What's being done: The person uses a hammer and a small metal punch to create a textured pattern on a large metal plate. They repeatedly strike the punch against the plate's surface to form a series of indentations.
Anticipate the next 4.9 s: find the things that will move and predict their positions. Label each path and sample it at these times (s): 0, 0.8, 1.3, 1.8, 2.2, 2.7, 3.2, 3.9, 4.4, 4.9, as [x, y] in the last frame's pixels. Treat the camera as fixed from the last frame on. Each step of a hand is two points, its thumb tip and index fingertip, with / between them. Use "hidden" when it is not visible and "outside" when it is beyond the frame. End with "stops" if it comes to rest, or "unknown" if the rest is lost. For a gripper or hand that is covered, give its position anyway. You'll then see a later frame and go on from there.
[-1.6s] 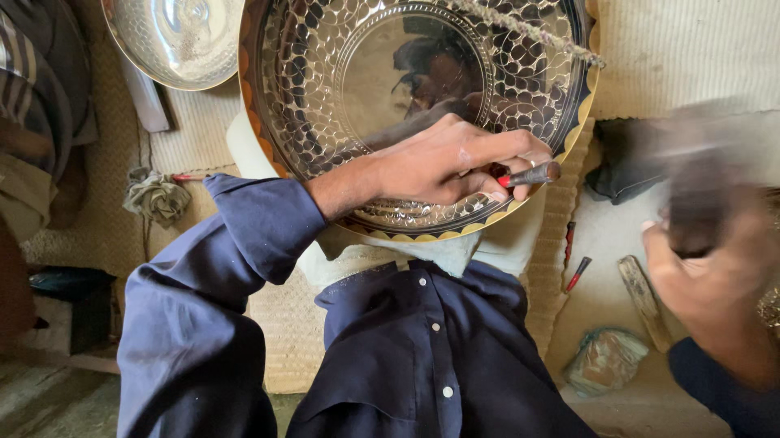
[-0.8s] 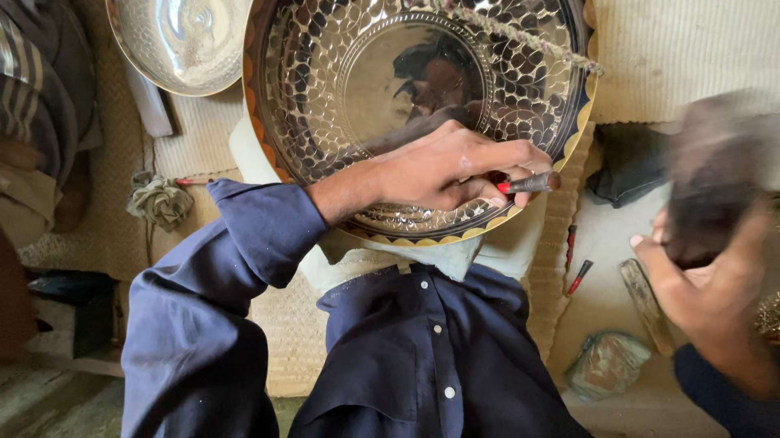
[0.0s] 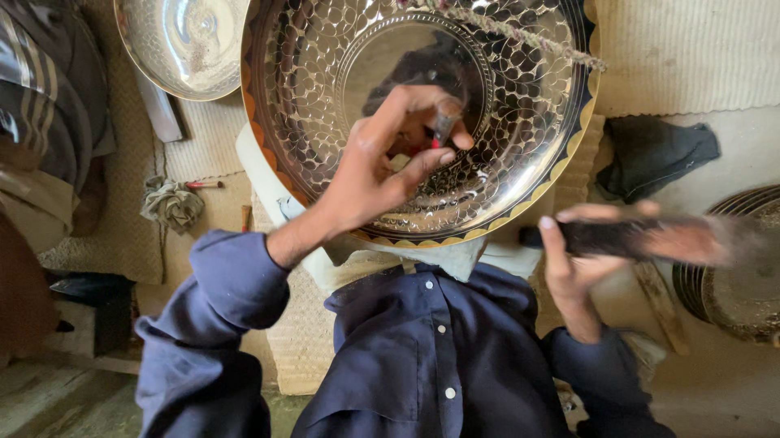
small metal punch with red band: [441, 129] [506, 200] [506, 225] [506, 228] [502, 230] [504, 227] [505, 234] [499, 234] [434, 46] hidden
dark wooden bar mallet: [634, 238] [647, 290] [623, 325] [615, 303] [599, 299] [601, 299] [585, 283] [628, 319] [603, 271] [531, 252]
left hand: [447, 152]/[452, 109] [465, 197]/[534, 193] [476, 219]/[538, 231] [468, 220]/[532, 236] [466, 223]/[532, 235] [468, 223]/[532, 239] [466, 226]/[533, 241] [463, 226]/[525, 239] [413, 78]/[432, 45] [230, 17]/outside
right hand: [554, 223]/[646, 209] [562, 263]/[636, 256] [561, 272]/[638, 288] [580, 263]/[633, 271] [568, 271]/[597, 282] [579, 269]/[599, 278] [582, 267]/[621, 273] [587, 262]/[614, 265] [562, 240]/[589, 238] [575, 248]/[566, 210]

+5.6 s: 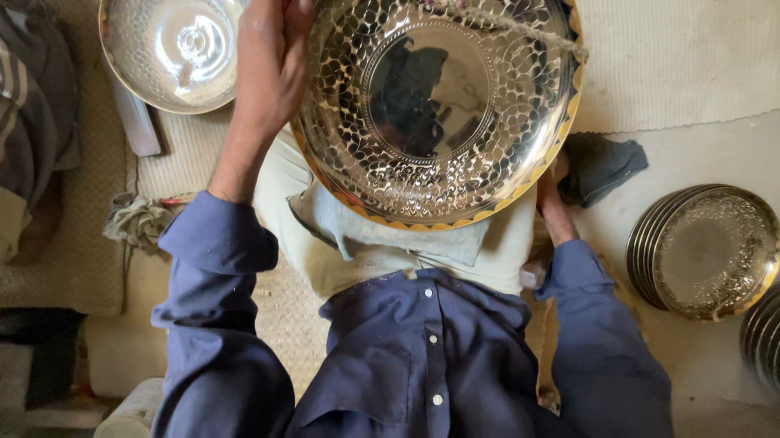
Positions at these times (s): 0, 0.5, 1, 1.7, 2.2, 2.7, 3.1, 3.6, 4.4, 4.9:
large engraved black and gold metal plate: [430, 88] [430, 100] [427, 100] [440, 111] [452, 121] stops
small metal punch with red band: hidden hidden hidden [386, 129] [378, 201] [384, 205] stops
dark wooden bar mallet: [534, 273] [534, 273] [534, 273] [534, 273] [539, 270] [625, 223] [610, 170] [480, 179] [469, 170] [474, 165]
left hand: [303, 4]/[298, 10] [311, 18]/[311, 15] [300, 21]/[297, 17] [365, 141]/[376, 111] [395, 213]/[378, 182] [396, 222]/[377, 188] [393, 225]/[376, 190] [392, 227]/[368, 189] [395, 223]/[371, 191] [397, 225]/[378, 191]
right hand: [528, 163]/[526, 156] [579, 128]/[585, 157] [513, 209]/[495, 231] [551, 182]/[567, 216] [555, 276]/[555, 248] [608, 262]/[611, 248] [579, 245]/[609, 187] [567, 211]/[503, 174] [572, 199]/[503, 149] [573, 206]/[502, 152]

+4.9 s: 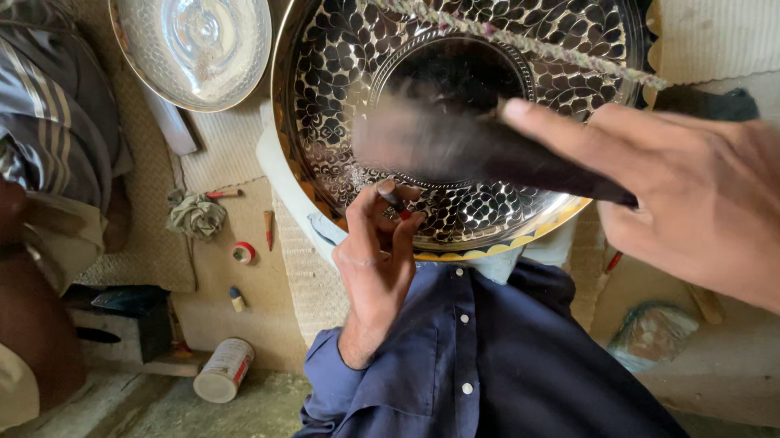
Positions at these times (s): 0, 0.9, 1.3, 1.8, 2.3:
small metal punch with red band: [395, 202] [400, 211] [394, 203] [409, 193] [411, 191]
dark wooden bar mallet: [490, 151] [498, 172] [515, 98] [519, 155] [522, 138]
left hand: [410, 216]/[383, 184] [408, 215]/[382, 183] [405, 215]/[381, 186] [415, 210]/[401, 171] [416, 209]/[404, 169]
right hand: [622, 184]/[527, 128] [629, 176]/[527, 142] [600, 179]/[535, 118] [629, 178]/[557, 129] [611, 195]/[566, 117]

